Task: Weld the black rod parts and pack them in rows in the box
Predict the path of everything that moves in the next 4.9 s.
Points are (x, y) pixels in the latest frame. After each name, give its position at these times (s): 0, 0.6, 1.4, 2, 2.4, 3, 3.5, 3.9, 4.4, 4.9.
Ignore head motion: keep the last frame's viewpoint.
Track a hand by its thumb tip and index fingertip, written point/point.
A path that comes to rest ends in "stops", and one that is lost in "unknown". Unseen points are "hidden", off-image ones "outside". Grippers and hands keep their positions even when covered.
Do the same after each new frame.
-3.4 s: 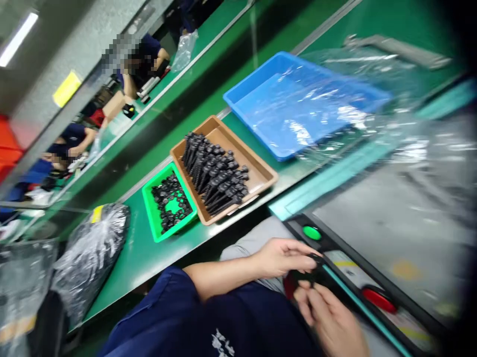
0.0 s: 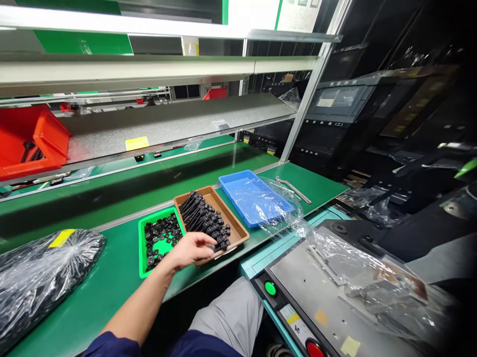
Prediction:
clear plastic film: (317, 238) (317, 238) (317, 238) (317, 238) (317, 238) (321, 230) (324, 234) (322, 236) (313, 232) (309, 231)
black threaded rod: hidden outside (334, 339) (338, 353) outside outside (430, 325) (404, 281) (402, 282) (403, 288)
small black round cap: (214, 249) (301, 292) (332, 328) (341, 345) (364, 349) outside (425, 302) (409, 272) (412, 275) hidden
left hand: (215, 254)/(216, 246) (304, 302)/(309, 293) (327, 333)/(340, 328) (340, 351)/(349, 346) (352, 331)/(349, 320) (327, 263)/(321, 258) (330, 264)/(326, 260) (335, 273)/(330, 267) (327, 270)/(321, 264) (313, 269)/(310, 262)

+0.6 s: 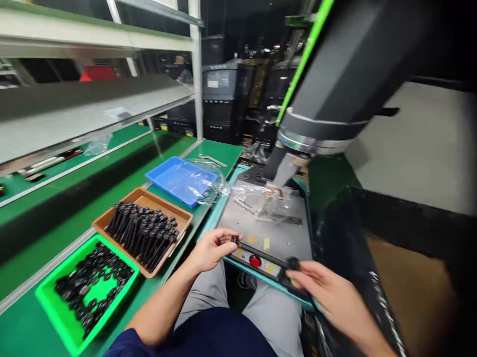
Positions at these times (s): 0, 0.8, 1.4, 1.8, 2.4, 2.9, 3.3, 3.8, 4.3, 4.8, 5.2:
black threaded rod: (294, 268) (259, 255) (264, 260) (281, 268) (291, 250) (290, 212) (277, 196) (276, 197) (278, 200) stops
small black round cap: (235, 240) (256, 250) (263, 255) (273, 247) (294, 233) (285, 202) (277, 190) (278, 190) hidden hidden hidden
left hand: (238, 246)/(240, 237) (255, 255)/(259, 246) (263, 259)/(266, 252) (266, 241)/(264, 235) (245, 208)/(241, 207) (245, 208)/(244, 206) (249, 212)/(247, 210) (246, 213)/(243, 211) (240, 216)/(238, 213) (241, 213)/(238, 210) (242, 211)/(239, 209)
right hand: (283, 268)/(282, 267) (261, 257)/(257, 261) (266, 263)/(265, 268) (279, 247)/(269, 243) (291, 228)/(289, 229) (281, 205)/(280, 198) (277, 192)/(278, 188) (279, 192)/(277, 187) (301, 207)/(289, 208) (288, 202)/(286, 203) (292, 194)/(295, 185)

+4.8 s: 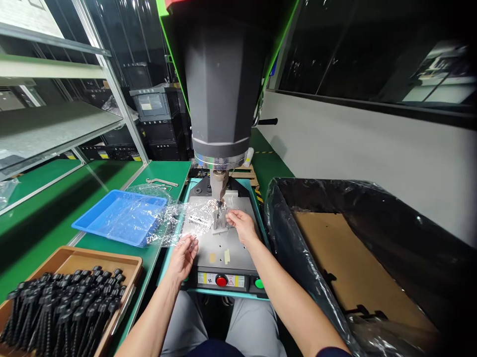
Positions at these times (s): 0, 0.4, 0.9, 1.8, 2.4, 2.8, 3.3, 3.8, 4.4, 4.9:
clear plastic film: (177, 215) (176, 216) (175, 216) (174, 215) (174, 215) (174, 215) (174, 218) (170, 218) (170, 217) (172, 227)
black threaded rod: (221, 211) (221, 211) (221, 211) (221, 211) (221, 211) (221, 211) (221, 211) (221, 211) (220, 212) (253, 261)
small black round cap: hidden hidden hidden hidden hidden hidden hidden hidden (221, 204) (254, 243)
left hand: (190, 239)/(189, 236) (191, 236)/(189, 234) (191, 237)/(189, 235) (183, 279)/(175, 269) (183, 277)/(175, 268) (175, 261)/(168, 254) (191, 248)/(189, 237) (183, 238)/(185, 232) (184, 234)/(185, 230) (200, 271)/(202, 268)
right hand: (228, 213)/(229, 213) (228, 205)/(229, 196) (217, 213)/(216, 200) (263, 280)/(270, 262) (263, 283)/(270, 262) (265, 279)/(269, 262) (241, 229)/(239, 227) (226, 214)/(228, 204) (220, 206)/(221, 202) (259, 244)/(251, 238)

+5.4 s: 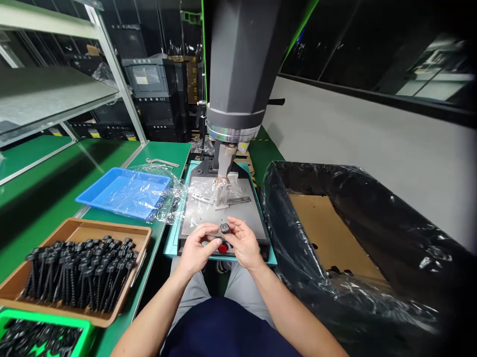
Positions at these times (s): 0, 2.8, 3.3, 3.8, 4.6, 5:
black threaded rod: hidden hidden hidden (214, 257) (199, 267) (207, 256)
small black round cap: hidden hidden outside (139, 277) (192, 263) (202, 248)
left hand: (219, 242)/(219, 231) outside outside (141, 282)/(141, 264) (193, 273)/(191, 259) (200, 255)/(199, 244)

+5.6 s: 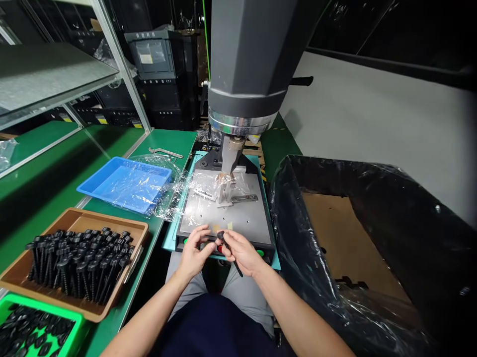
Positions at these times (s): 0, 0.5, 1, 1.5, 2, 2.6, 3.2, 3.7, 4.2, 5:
black threaded rod: (232, 257) (228, 258) (224, 207) (226, 188) stops
small black round cap: (221, 236) (219, 239) (225, 197) (227, 178) (228, 178) hidden hidden hidden hidden hidden
left hand: (213, 243)/(211, 234) (200, 215)/(197, 207) (196, 205)/(194, 194) (197, 206)/(196, 196) (196, 207)/(194, 198) (201, 217)/(196, 209) (198, 221)/(194, 212) (196, 224)/(192, 215) (184, 246)/(174, 237) (185, 243)/(180, 234)
right hand: (225, 232)/(220, 234) (221, 237)/(219, 234) (223, 202)/(225, 195) (225, 179)/(227, 175) (228, 177)/(227, 174) (237, 200)/(236, 197) (235, 211)/(236, 209) (237, 212)/(237, 209) (262, 248)/(275, 238) (261, 251)/(273, 238)

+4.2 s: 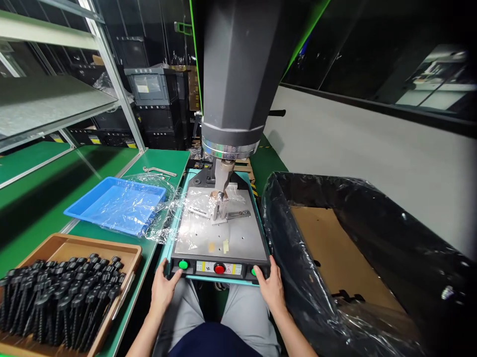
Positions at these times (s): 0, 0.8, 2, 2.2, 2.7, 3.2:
black threaded rod: (221, 205) (221, 205) (221, 205) (221, 203) (224, 206) (253, 258)
small black round cap: hidden hidden hidden (222, 196) (225, 199) (251, 252)
left hand: (179, 269)/(167, 259) (179, 266)/(174, 256) (201, 242)/(197, 225) (199, 239)/(194, 221) (198, 234)/(195, 223) (220, 282)/(220, 275)
right hand: (259, 266)/(270, 254) (258, 269)/(268, 255) (222, 215)/(220, 212) (224, 202)/(225, 196) (225, 202)/(225, 197) (247, 259)/(250, 250)

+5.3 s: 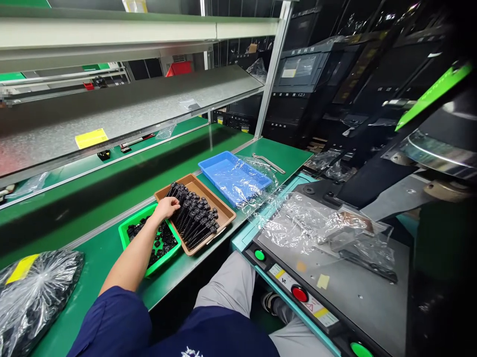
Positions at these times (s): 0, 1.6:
left hand: (180, 207)/(180, 207) (234, 238)/(230, 227)

